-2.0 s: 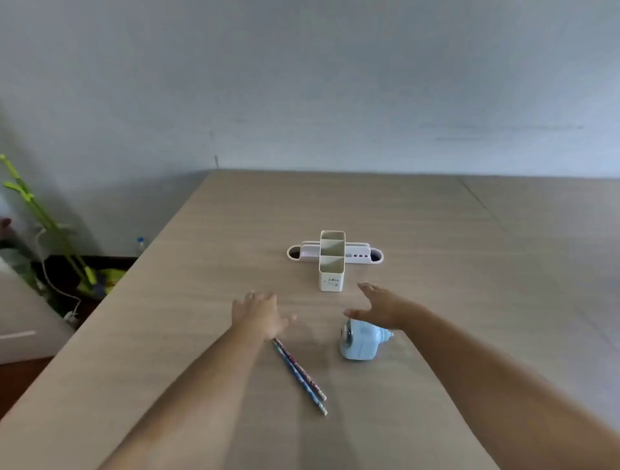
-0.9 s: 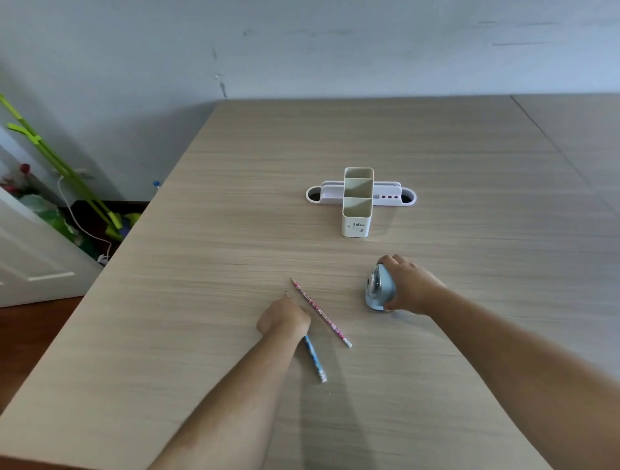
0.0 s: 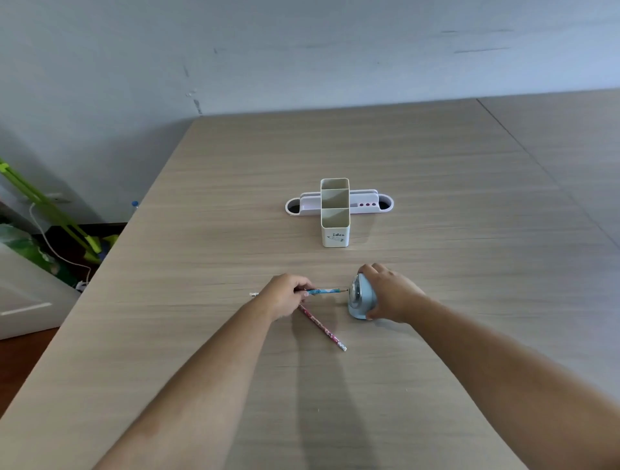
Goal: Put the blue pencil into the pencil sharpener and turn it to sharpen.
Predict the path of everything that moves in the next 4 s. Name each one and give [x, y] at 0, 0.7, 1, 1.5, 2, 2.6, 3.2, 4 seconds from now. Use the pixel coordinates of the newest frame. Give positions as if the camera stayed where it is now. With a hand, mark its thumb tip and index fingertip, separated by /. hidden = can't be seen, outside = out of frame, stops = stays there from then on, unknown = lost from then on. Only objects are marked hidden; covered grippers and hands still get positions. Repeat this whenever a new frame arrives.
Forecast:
blue patterned pencil: [300, 292] [316, 291] [322, 292] stops
light blue crank pencil sharpener: [366, 297] [368, 298] [365, 298] [374, 295] stops
left hand: [305, 291]/[315, 289] [318, 293]/[320, 303] [330, 294]/[333, 299] [377, 324]/[375, 262] [377, 316]/[371, 282] [374, 313]/[371, 283] stops
right hand: [366, 317]/[361, 274] [366, 318]/[359, 273] [362, 318]/[356, 273] [412, 287]/[400, 274] [404, 318]/[405, 326] [404, 295]/[401, 299] [397, 270]/[391, 268] [398, 275]/[397, 281]

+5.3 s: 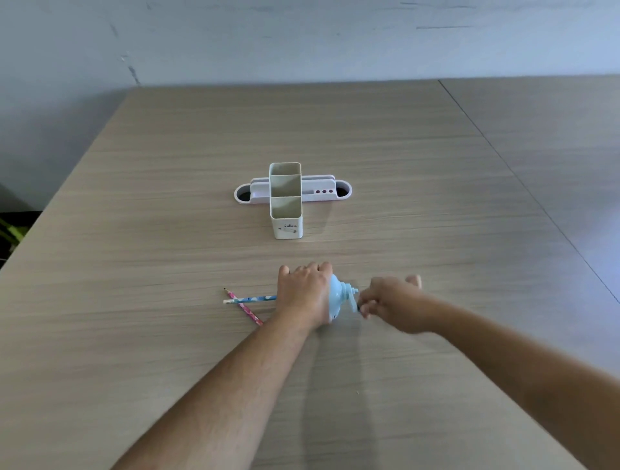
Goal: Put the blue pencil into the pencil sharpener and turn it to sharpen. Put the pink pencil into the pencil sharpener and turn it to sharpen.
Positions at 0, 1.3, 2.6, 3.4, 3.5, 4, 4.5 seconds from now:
blue patterned pencil: [269, 298] [269, 298] [266, 302] [187, 318] [192, 328] [209, 348] [219, 333]
light blue crank pencil sharpener: [331, 298] [331, 297] [317, 301] [324, 297] stops
left hand: [327, 314]/[322, 278] [326, 312]/[324, 276] [274, 301]/[273, 284] [210, 312]/[203, 318] [216, 320]/[206, 325] [238, 309]/[225, 319] [268, 316]/[269, 324]
right hand: [363, 301]/[364, 318] [357, 273]/[347, 275] [299, 301]/[297, 264] [317, 307]/[310, 264] [315, 306]/[309, 265] [313, 307]/[309, 265] [319, 314]/[313, 268]

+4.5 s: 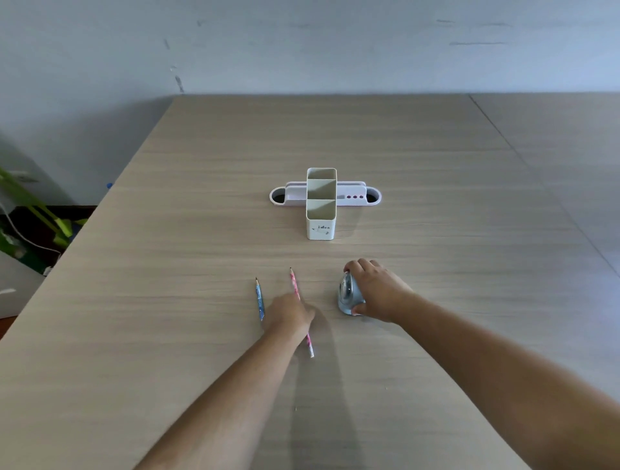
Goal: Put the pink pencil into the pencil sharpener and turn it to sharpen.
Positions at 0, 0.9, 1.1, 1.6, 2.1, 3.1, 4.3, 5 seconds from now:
pink patterned pencil: [302, 312] [295, 287] [300, 290] stops
left hand: [302, 310]/[302, 318] [289, 285]/[292, 290] [296, 288]/[302, 293] [341, 321]/[342, 255] [351, 317]/[353, 276] [346, 308]/[351, 274] [342, 308]/[345, 275] [340, 309]/[344, 275]
right hand: [350, 311]/[346, 268] [349, 310]/[344, 267] [337, 314]/[332, 270] [390, 258]/[388, 242] [386, 312]/[385, 323] [383, 315]/[377, 316] [374, 270]/[366, 270] [378, 313]/[372, 316]

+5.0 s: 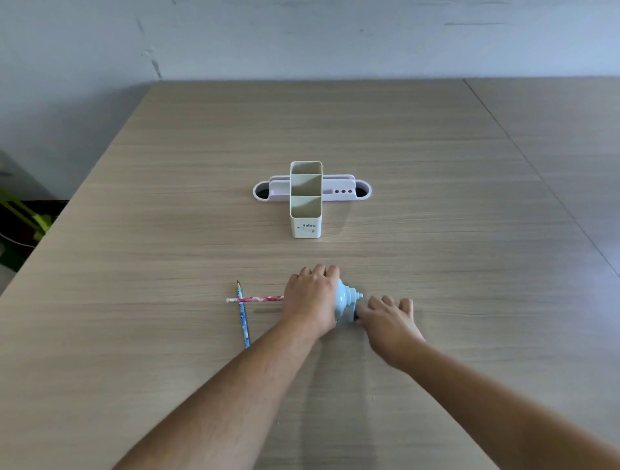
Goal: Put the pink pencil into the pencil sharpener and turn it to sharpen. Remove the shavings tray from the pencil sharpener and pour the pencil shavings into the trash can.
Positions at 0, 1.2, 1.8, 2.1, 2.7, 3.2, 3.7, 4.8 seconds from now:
pink patterned pencil: [274, 298] [274, 298] [274, 298] [291, 315] [217, 305] [274, 329] [275, 321] [275, 321]
left hand: [325, 314]/[330, 277] [331, 320]/[340, 283] [347, 341]/[342, 276] [294, 307]/[291, 285] [221, 296]/[219, 297] [279, 318]/[269, 318] [251, 289]/[248, 298] [342, 322]/[346, 281]
right hand: [366, 317]/[359, 320] [378, 286]/[373, 300] [380, 303]/[376, 310] [334, 290]/[332, 274] [341, 316]/[336, 272] [327, 320]/[321, 276] [322, 327]/[320, 270] [357, 331]/[364, 279]

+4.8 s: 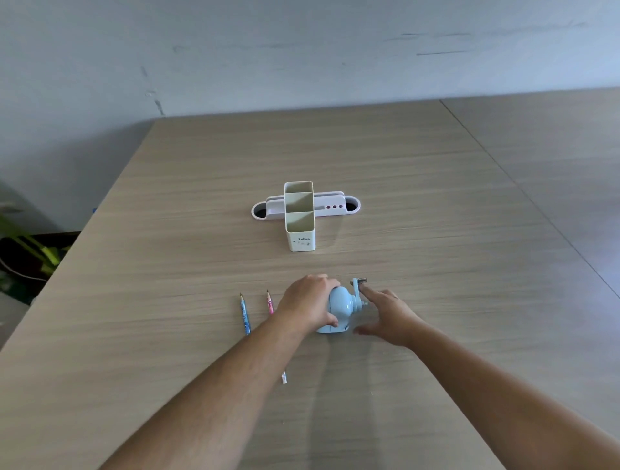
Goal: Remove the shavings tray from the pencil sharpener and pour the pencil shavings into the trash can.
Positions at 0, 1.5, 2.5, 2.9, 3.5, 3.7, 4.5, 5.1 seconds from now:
translucent blue shavings tray: hidden [208, 342] outside outside outside outside outside [104, 350]
left hand: [338, 324]/[340, 286] [230, 369]/[186, 329] outside outside outside outside outside [103, 387]/[74, 334]
right hand: [352, 332]/[357, 284] [242, 354]/[203, 320] outside outside outside outside outside [129, 330]/[106, 336]

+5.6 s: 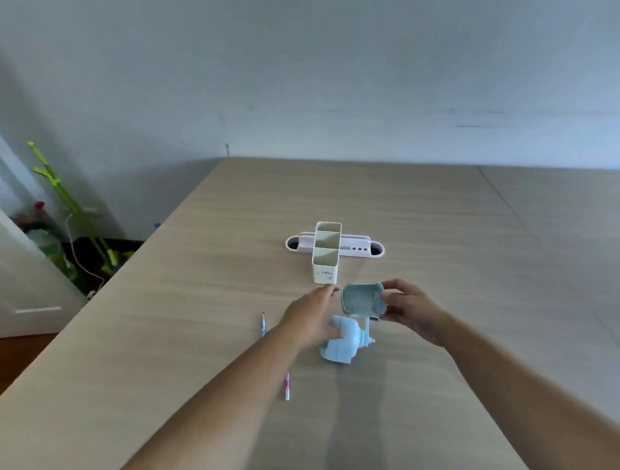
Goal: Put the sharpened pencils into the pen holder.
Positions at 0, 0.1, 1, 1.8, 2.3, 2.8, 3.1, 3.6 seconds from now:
blue patterned pencil: [263, 329] [263, 329] [263, 329] [263, 329] [262, 355] [247, 314] [294, 232] [314, 238]
pink patterned pencil: [288, 377] [288, 377] [288, 377] [288, 377] [287, 354] [277, 291] [327, 219] [340, 235]
translucent blue shavings tray: [363, 300] [381, 309] [363, 354] hidden hidden hidden hidden hidden
left hand: [345, 335]/[340, 290] [342, 351]/[340, 305] [338, 349]/[341, 314] [267, 314]/[265, 313] [263, 346]/[251, 355] [245, 313]/[241, 319] [291, 236]/[288, 238] [314, 243]/[311, 247]
right hand: [382, 297]/[374, 292] [399, 307]/[393, 302] [374, 355]/[363, 346] [311, 289]/[302, 287] [292, 333]/[297, 337] [284, 282]/[287, 288] [337, 214]/[337, 221] [342, 241]/[343, 248]

